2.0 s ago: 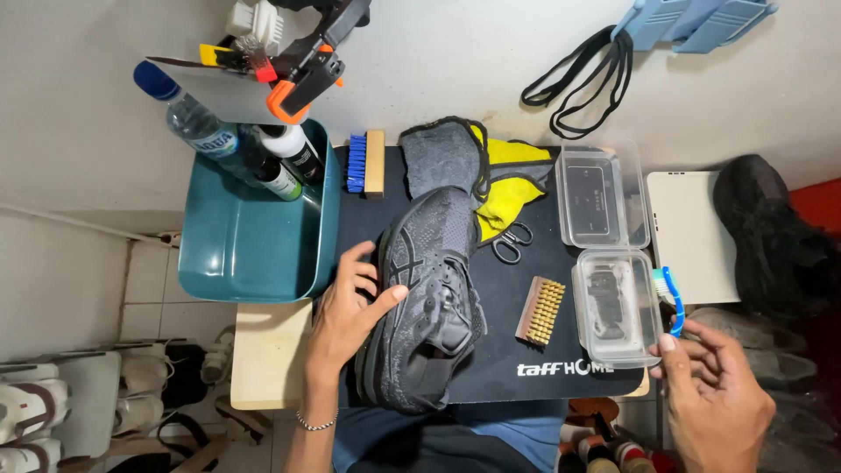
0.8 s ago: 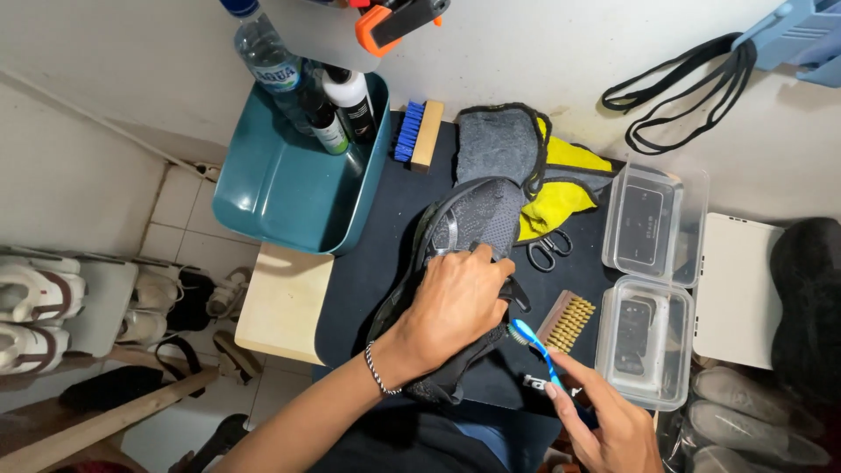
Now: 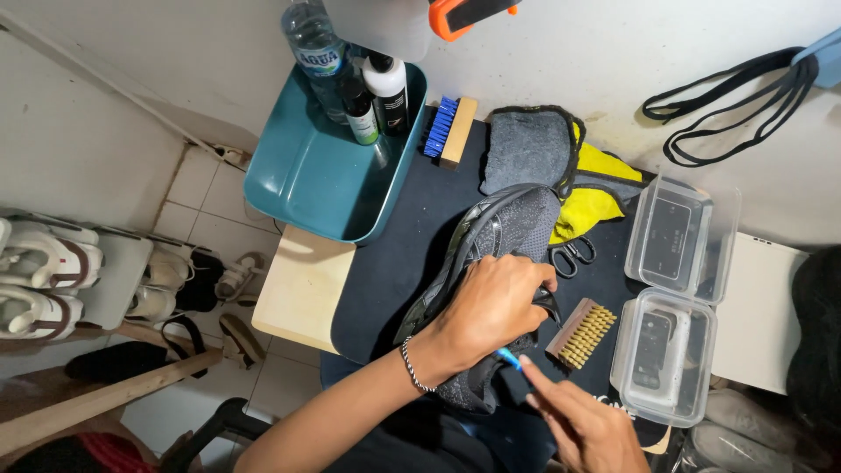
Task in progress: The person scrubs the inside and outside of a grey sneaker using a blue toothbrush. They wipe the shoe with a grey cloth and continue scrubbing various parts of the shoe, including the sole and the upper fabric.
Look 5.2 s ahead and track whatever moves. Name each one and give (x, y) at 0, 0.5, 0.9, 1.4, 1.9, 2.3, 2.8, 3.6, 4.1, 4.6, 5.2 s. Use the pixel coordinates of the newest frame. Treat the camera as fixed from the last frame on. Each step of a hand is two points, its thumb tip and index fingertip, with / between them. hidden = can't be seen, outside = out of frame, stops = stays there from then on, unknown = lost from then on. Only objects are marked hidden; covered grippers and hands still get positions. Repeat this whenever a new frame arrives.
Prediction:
grey sneaker: (484, 292) (491, 293) (489, 294) (478, 285) (479, 287) (482, 293) (487, 291) (495, 291) (498, 289) (495, 288) (502, 293)
blue toothbrush: (524, 372) (512, 391) (502, 406) (536, 372) (536, 378) (522, 387) (503, 399) (516, 401) (532, 362) (512, 376) (510, 405)
left hand: (533, 300)/(552, 284) (534, 308)/(548, 297) (540, 315)/(547, 300) (535, 302)/(548, 287) (537, 303)/(551, 287) (544, 315)/(556, 289) (547, 321)/(560, 296) (559, 319)/(568, 302) (559, 296)/(571, 291) (563, 301)/(566, 292) (569, 315)/(576, 302)
right hand: (539, 407)/(524, 360) (535, 400)/(518, 358) (518, 438)/(496, 387) (562, 411)/(539, 365) (556, 419)/(540, 371) (545, 393)/(525, 349) (525, 424)/(491, 384) (537, 435)/(516, 390) (552, 396)/(529, 351) (533, 413)/(520, 372) (519, 422)/(519, 422)

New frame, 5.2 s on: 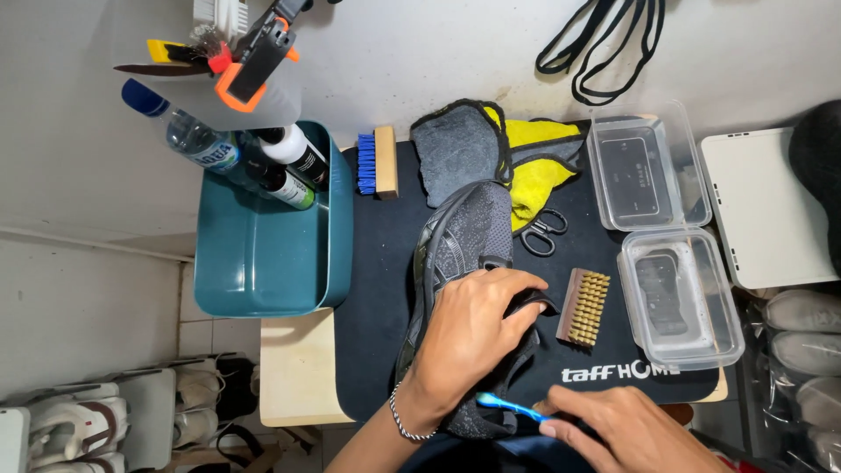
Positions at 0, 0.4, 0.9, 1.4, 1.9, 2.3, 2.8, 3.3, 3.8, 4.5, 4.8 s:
blue toothbrush: (530, 413) (533, 365) (541, 387) (558, 403) (653, 340) (688, 323) (683, 324) (531, 419) (532, 384) (533, 363) (534, 353)
left hand: (540, 303)/(543, 285) (546, 311)/(549, 290) (540, 309)/(540, 287) (545, 311)/(544, 288) (508, 284)/(517, 277) (519, 294)/(521, 278) (524, 297)/(526, 279) (528, 299)/(526, 277) (541, 307)/(536, 280) stops
right hand: (542, 428)/(545, 427) (533, 385)/(561, 387) (551, 402)/(583, 409) (568, 418)/(590, 427) (662, 372)/(670, 362) (692, 343)/(705, 327) (690, 344)/(698, 337) (546, 437)/(544, 424) (545, 401)/(567, 396) (560, 387)/(548, 365) (545, 368)/(559, 357)

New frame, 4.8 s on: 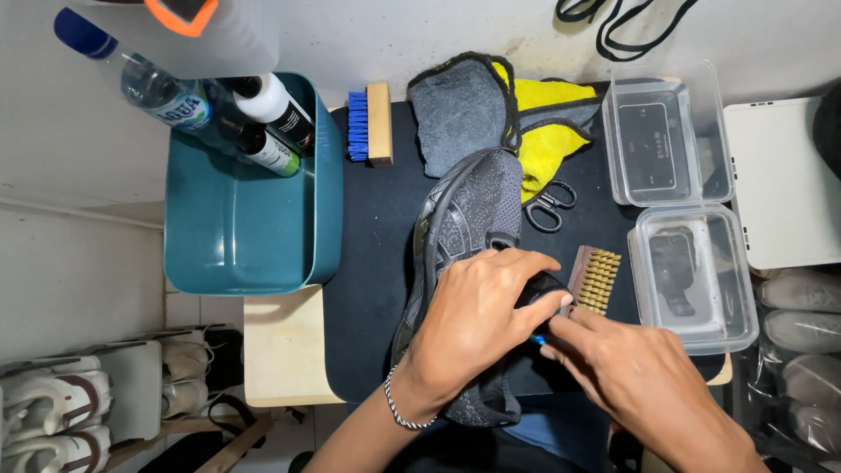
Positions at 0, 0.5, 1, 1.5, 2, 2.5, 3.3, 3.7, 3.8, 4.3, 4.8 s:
grey sneaker: (467, 286) (464, 285) (448, 281) (457, 281) (460, 281) (466, 286) stops
blue toothbrush: (540, 340) (535, 359) (531, 350) (555, 350) (526, 404) (575, 315) (523, 370) (525, 354) (553, 298) (524, 353) (536, 323)
left hand: (563, 296)/(554, 267) (521, 257)/(533, 257) (480, 235)/(499, 240) (503, 252)/(518, 254) (501, 251)/(517, 249) (526, 267)/(535, 263) (525, 261)/(535, 261) (506, 252)/(523, 253) (517, 261)/(529, 261) (507, 258)/(519, 260) (524, 265)/(532, 265)
right hand: (551, 357)/(566, 346) (550, 379)/(572, 374) (547, 375)/(567, 370) (572, 378)/(591, 369) (541, 419)/(548, 417) (590, 339)/(607, 333) (536, 387)/(568, 382) (541, 370)/(565, 362) (555, 316)/(585, 316) (539, 375)/(566, 369) (559, 353)/(566, 343)

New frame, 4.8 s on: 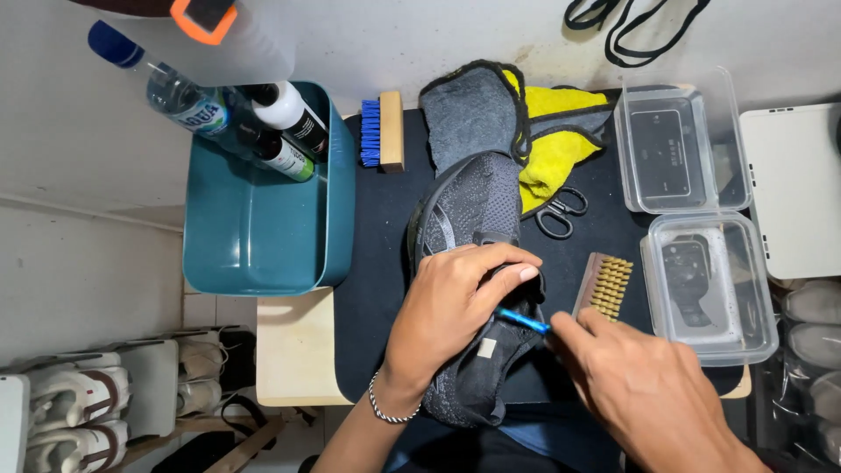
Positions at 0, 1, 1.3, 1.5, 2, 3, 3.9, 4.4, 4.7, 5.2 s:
grey sneaker: (473, 288) (479, 292) (484, 290) (483, 291) (479, 290) (482, 291) (460, 285) (440, 285) (445, 286) (464, 289)
blue toothbrush: (544, 328) (578, 359) (588, 351) (557, 404) (581, 334) (569, 324) (551, 304) (523, 298) (527, 322) (547, 366)
left hand: (530, 269)/(539, 269) (551, 288)/(545, 279) (566, 296)/(554, 281) (545, 280)/(550, 279) (542, 277)/(548, 279) (513, 256)/(532, 264) (492, 263)/(494, 236) (448, 253)/(471, 248) (468, 248)/(490, 245) (523, 282)/(527, 256)
right hand: (568, 359)/(575, 349) (589, 385)/(606, 377) (594, 368)/(609, 365) (565, 422)/(594, 428) (588, 356)/(614, 357) (573, 340)/(602, 349) (550, 322)/(579, 323) (526, 319)/(559, 318) (536, 348)/(575, 351) (560, 393)/(590, 382)

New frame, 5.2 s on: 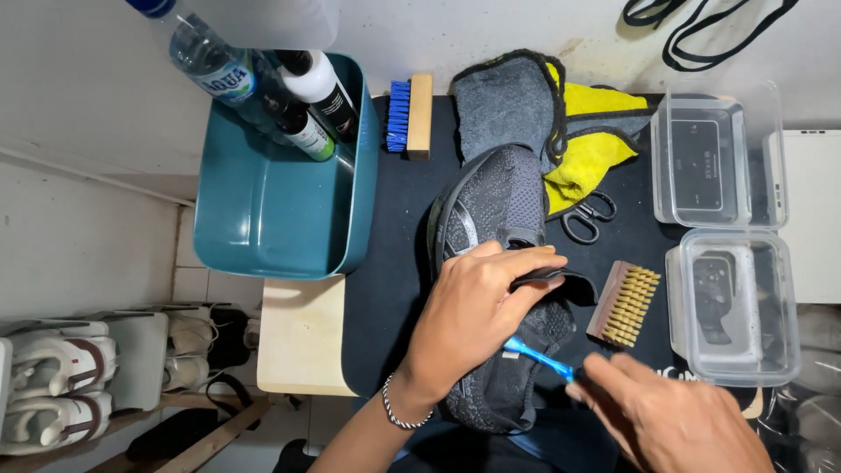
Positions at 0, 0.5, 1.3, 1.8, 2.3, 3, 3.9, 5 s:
grey sneaker: (494, 286) (498, 287) (508, 292) (509, 296) (511, 297) (486, 286) (502, 294) (507, 292)
blue toothbrush: (564, 371) (603, 372) (572, 432) (611, 361) (634, 357) (783, 340) (662, 396) (603, 391)
left hand: (559, 285)/(564, 257) (557, 282)/(564, 258) (567, 290)/(578, 268) (561, 297)/(584, 271) (566, 298)/(589, 274) (520, 269)/(535, 252) (557, 310)/(577, 300) (556, 292)/(569, 298)
right hand: (576, 399)/(608, 391) (618, 402)/(653, 404) (584, 451)/(622, 461) (618, 385)/(641, 385) (643, 380)/(666, 379) (787, 364)/(789, 366) (666, 411)/(659, 401) (620, 416)/(613, 397)

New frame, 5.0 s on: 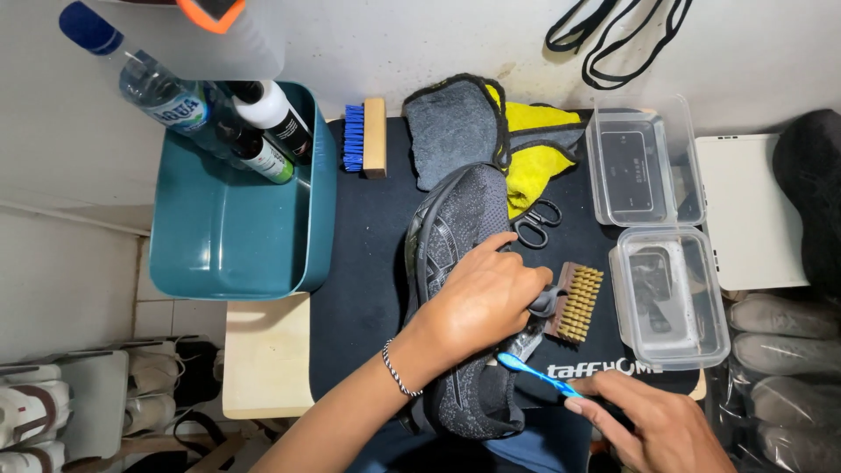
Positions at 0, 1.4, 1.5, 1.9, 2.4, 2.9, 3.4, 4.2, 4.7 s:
blue toothbrush: (561, 386) (575, 344) (582, 341) (569, 406) (558, 370) (580, 369) (583, 439) (569, 401) (559, 417)
left hand: (509, 296)/(521, 300) (511, 291)/(528, 289) (516, 293)/(525, 295) (519, 295)/(524, 293) (547, 307)/(550, 281) (538, 302)/(557, 272) (553, 359)/(537, 314) (541, 349)/(520, 316) (542, 347)/(521, 317)
right hand: (578, 407)/(571, 391) (584, 362)/(592, 354) (591, 359)/(597, 351) (582, 423)/(603, 421) (564, 380)/(567, 373) (586, 381)/(602, 382) (590, 454)/(599, 461) (574, 416)/(568, 411) (563, 427)/(562, 437)

